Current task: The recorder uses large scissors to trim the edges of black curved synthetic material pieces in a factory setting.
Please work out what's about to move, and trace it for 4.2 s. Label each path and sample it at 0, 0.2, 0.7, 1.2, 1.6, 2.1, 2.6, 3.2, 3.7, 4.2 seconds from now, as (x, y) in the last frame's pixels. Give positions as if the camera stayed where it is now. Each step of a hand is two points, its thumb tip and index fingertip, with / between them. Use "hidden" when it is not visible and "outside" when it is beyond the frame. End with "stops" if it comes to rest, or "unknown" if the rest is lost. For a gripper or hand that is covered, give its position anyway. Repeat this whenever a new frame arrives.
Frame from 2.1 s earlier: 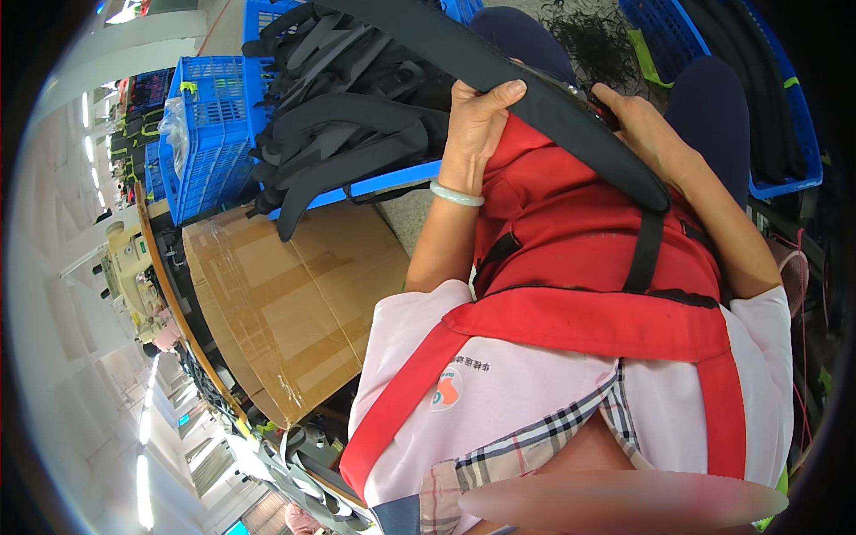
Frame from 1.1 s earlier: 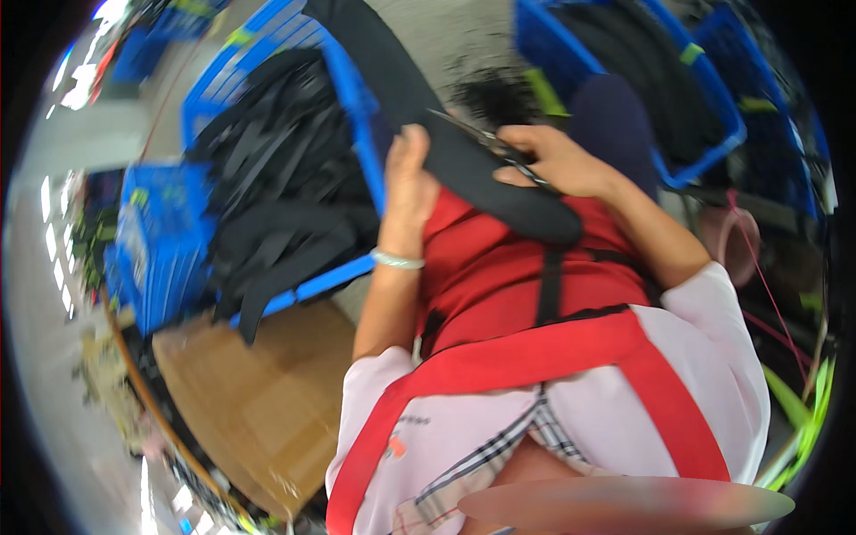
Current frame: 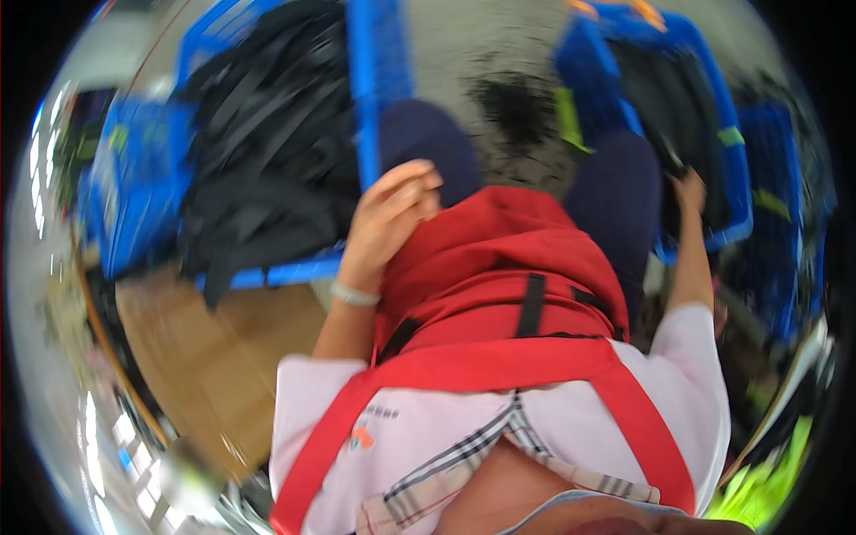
large black-handled scissors: (675, 163) (717, 169) (696, 127) (543, 133) (490, 186) (487, 176) (571, 124) (528, 165) (652, 126) (714, 141)
black curved padded strap: (665, 107) (709, 121) (693, 169) (693, 169) (693, 169) (693, 169) (693, 169) (693, 169) (693, 169) hidden
black curved padded strap: (274, 198) (274, 198) (282, 161) (275, 196) (338, 168) (283, 213) (424, 278) (422, 331) (494, 284) (450, 157)
left hand: (416, 185)/(432, 166) (426, 177)/(438, 160) (327, 163)/(306, 169) (357, 179)/(359, 145) (425, 186)/(430, 163) (351, 149)/(345, 130) (430, 276)/(436, 243) (483, 195)/(485, 171) (525, 327)/(533, 322) (507, 247)/(485, 160)
right hand: (672, 172)/(688, 171) (704, 169)/(715, 184) (680, 127)/(681, 133) (515, 142)/(521, 137) (469, 236)/(491, 213) (478, 231)/(487, 192) (524, 164)/(534, 153) (491, 202)/(499, 186) (588, 151)/(586, 127) (683, 139)/(674, 123)

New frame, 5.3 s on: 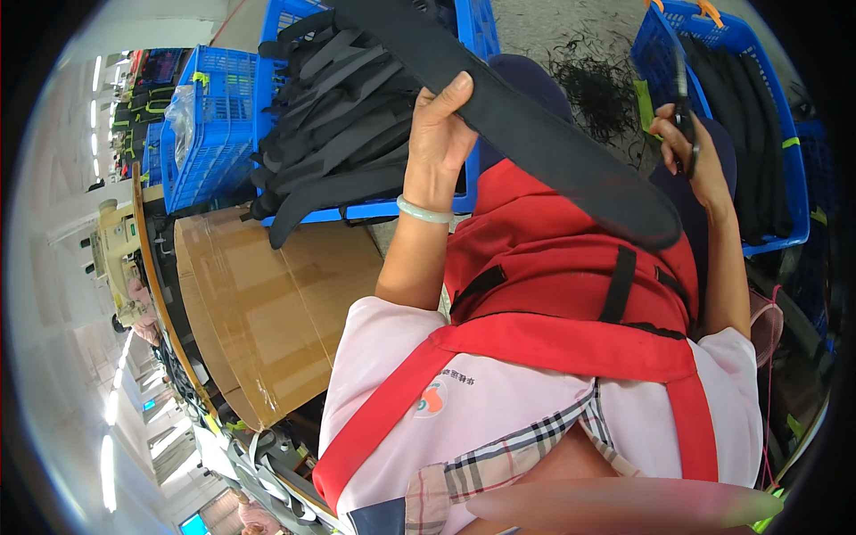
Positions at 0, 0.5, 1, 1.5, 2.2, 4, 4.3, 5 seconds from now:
large black-handled scissors: (682, 107) (586, 126) (600, 113) (775, 146) (735, 158) (680, 105) (629, 124) (607, 159)
black curved padded strap: (481, 96) (509, 94) (525, 87) (709, 136) (745, 128) (578, 75) (488, 61) (491, 75)
left hand: (466, 77)/(462, 66) (520, 110)/(517, 84) (526, 97)/(523, 77) (615, 96)/(624, 95) (561, 140)/(571, 128) (591, 121)/(598, 116) (536, 110)/(529, 88) (553, 136)/(545, 115)
right hand: (662, 126)/(652, 114) (592, 175)/(606, 140) (589, 146)/(599, 132) (747, 113)/(744, 122) (728, 165)/(737, 165) (682, 114)/(680, 95) (608, 169)/(618, 155) (607, 220)/(626, 176)

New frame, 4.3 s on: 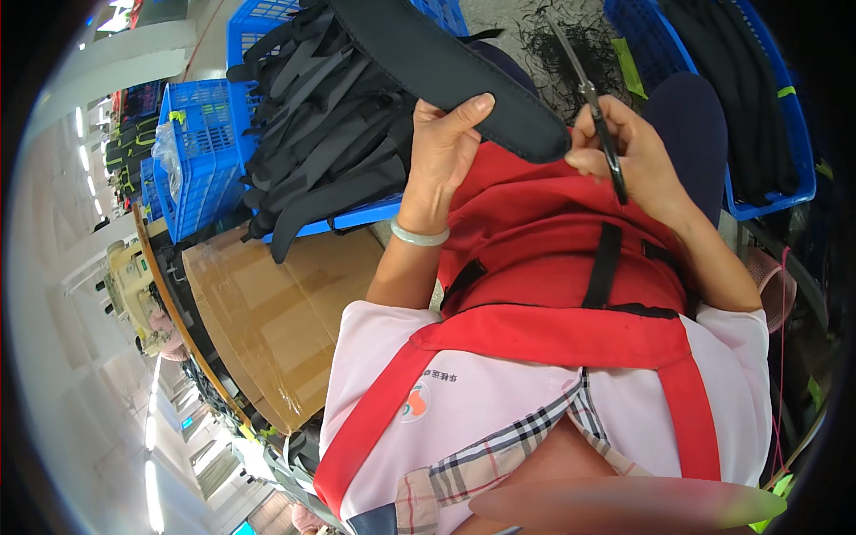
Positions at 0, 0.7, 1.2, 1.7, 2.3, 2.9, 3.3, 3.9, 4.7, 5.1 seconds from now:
large black-handled scissors: (593, 100) (575, 141) (573, 149) (570, 149) (567, 149) (566, 149) (561, 139) (557, 132) stops
black curved padded strap: (428, 60) (434, 74) (429, 81) (430, 85) (434, 91) (432, 91) (446, 88) stops
left hand: (488, 101)/(476, 80) (510, 126)/(498, 105) (500, 128)/(487, 108) (511, 138)/(501, 114) (496, 129)/(486, 110) (504, 136)/(493, 116) (495, 122)/(485, 101) (483, 115)/(478, 89) (502, 122)/(492, 103) (500, 122)/(491, 101)
right hand: (573, 153)/(586, 135) (580, 207)/(599, 156) (578, 213)/(592, 161) (566, 203)/(590, 166) (571, 221)/(587, 154) (563, 194)/(587, 163) (567, 178)/(579, 146) (564, 167)/(574, 147) (563, 168)/(570, 132) (567, 173)/(578, 136)

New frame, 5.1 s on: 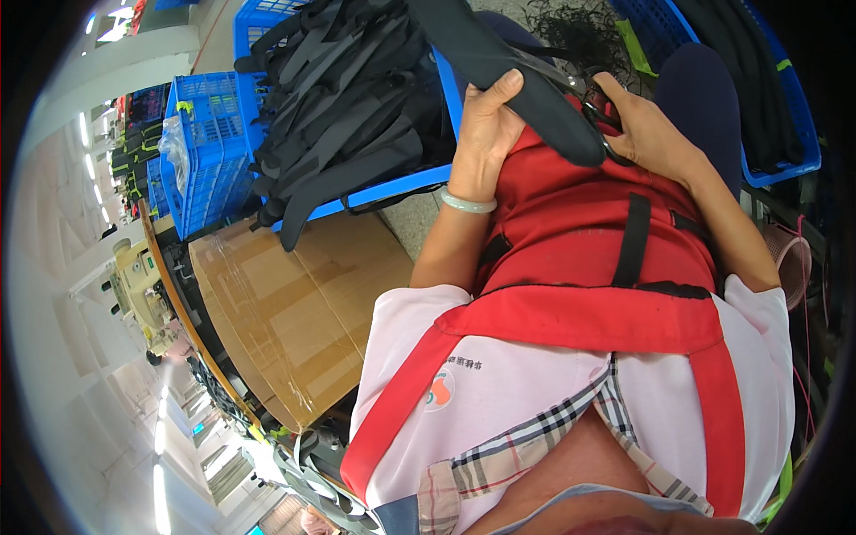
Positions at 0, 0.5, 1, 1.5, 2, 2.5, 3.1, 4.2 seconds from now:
large black-handled scissors: (578, 92) (578, 94) (576, 86) (626, 33) (621, 36) (591, 59) (646, 44) (715, 20)
black curved padded strap: (472, 48) (472, 47) (483, 39) outside outside outside (650, 57) (717, 35)
left hand: (523, 78)/(512, 60) (524, 79)/(516, 62) (526, 77)/(520, 57) (541, 79)/(535, 62) (545, 57)/(541, 38) (532, 55)/(544, 42) (607, 107)/(621, 101) (359, 177)/(345, 151)
right hand: (592, 132)/(598, 96) (586, 120)/(596, 96) (581, 119)/(590, 103) (611, 67)/(631, 55) (614, 50)/(623, 41) (594, 108)/(608, 61) (667, 62)/(666, 26) (707, 31)/(711, 30)

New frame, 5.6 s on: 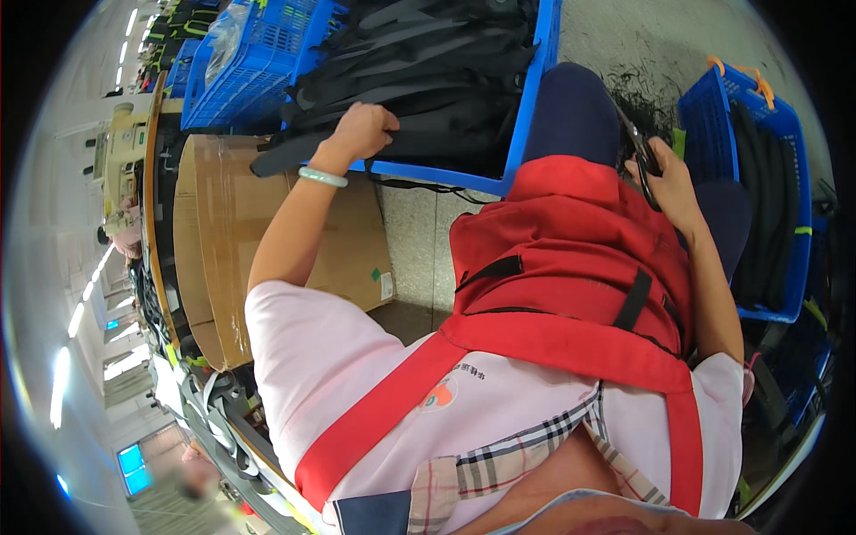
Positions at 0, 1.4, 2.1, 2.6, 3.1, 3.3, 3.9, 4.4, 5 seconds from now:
large black-handled scissors: (639, 147) (630, 163) (616, 160) (621, 154) (623, 142) (626, 142) (632, 145) (646, 130) (698, 130)
black curved padded strap: (361, 138) (548, 57) (568, 78) (577, 77) (568, 59) (571, 57) (586, 64) (614, 42) (637, 189)
left hand: (385, 144)/(390, 131) (538, 73)/(536, 59) (568, 112)/(563, 95) (580, 120)/(578, 103) (569, 85)/(562, 66) (578, 94)/(572, 74) (591, 98)/(587, 80) (606, 79)/(601, 56) (567, 193)/(558, 172)
right hand: (628, 165)/(641, 160) (614, 197)/(629, 178) (599, 196)/(619, 167) (602, 183)/(621, 162) (602, 173)/(625, 147) (604, 174)/(628, 150) (608, 175)/(629, 155) (620, 154)/(637, 137) (661, 137)/(668, 139)

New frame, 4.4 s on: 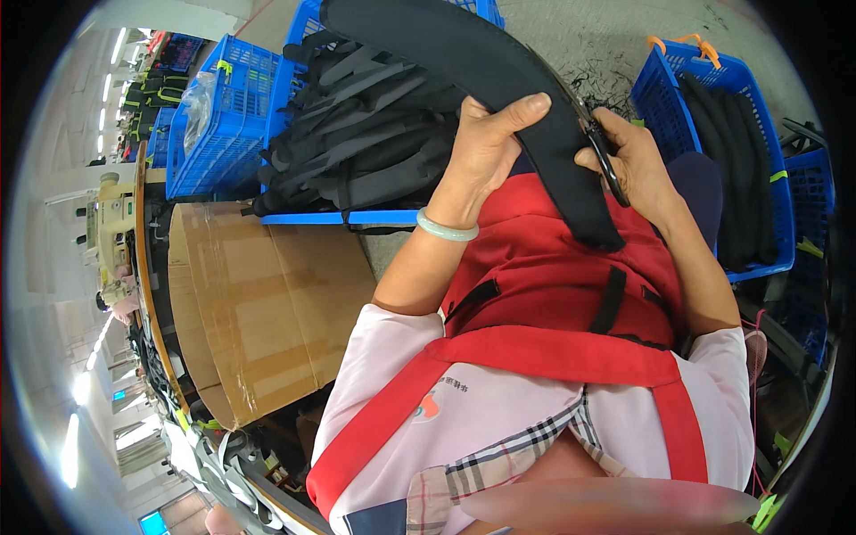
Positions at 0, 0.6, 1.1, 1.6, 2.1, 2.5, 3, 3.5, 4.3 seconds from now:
large black-handled scissors: (591, 131) (642, 116) (632, 143) (619, 169) (637, 182) (653, 191) (666, 193) (660, 199) (640, 210)
black curved padded strap: (495, 67) (541, 195) (527, 205) (523, 203) (530, 216) (531, 230) (540, 243) (537, 241) (532, 238)
left hand: (537, 94)/(530, 74) (531, 210)/(521, 192) (585, 154)/(586, 144) (572, 144)/(573, 137) (587, 171)/(590, 159) (600, 190)/(607, 177) (609, 215)/(621, 195) (600, 209)/(610, 191) (591, 197)/(594, 184)
right hand: (569, 160)/(585, 140) (607, 134)/(616, 134) (615, 168)/(628, 159) (604, 218)/(632, 182) (626, 226)/(651, 203) (646, 235)/(667, 206) (663, 238)/(681, 200) (657, 249)/(671, 216) (630, 261)/(647, 237)

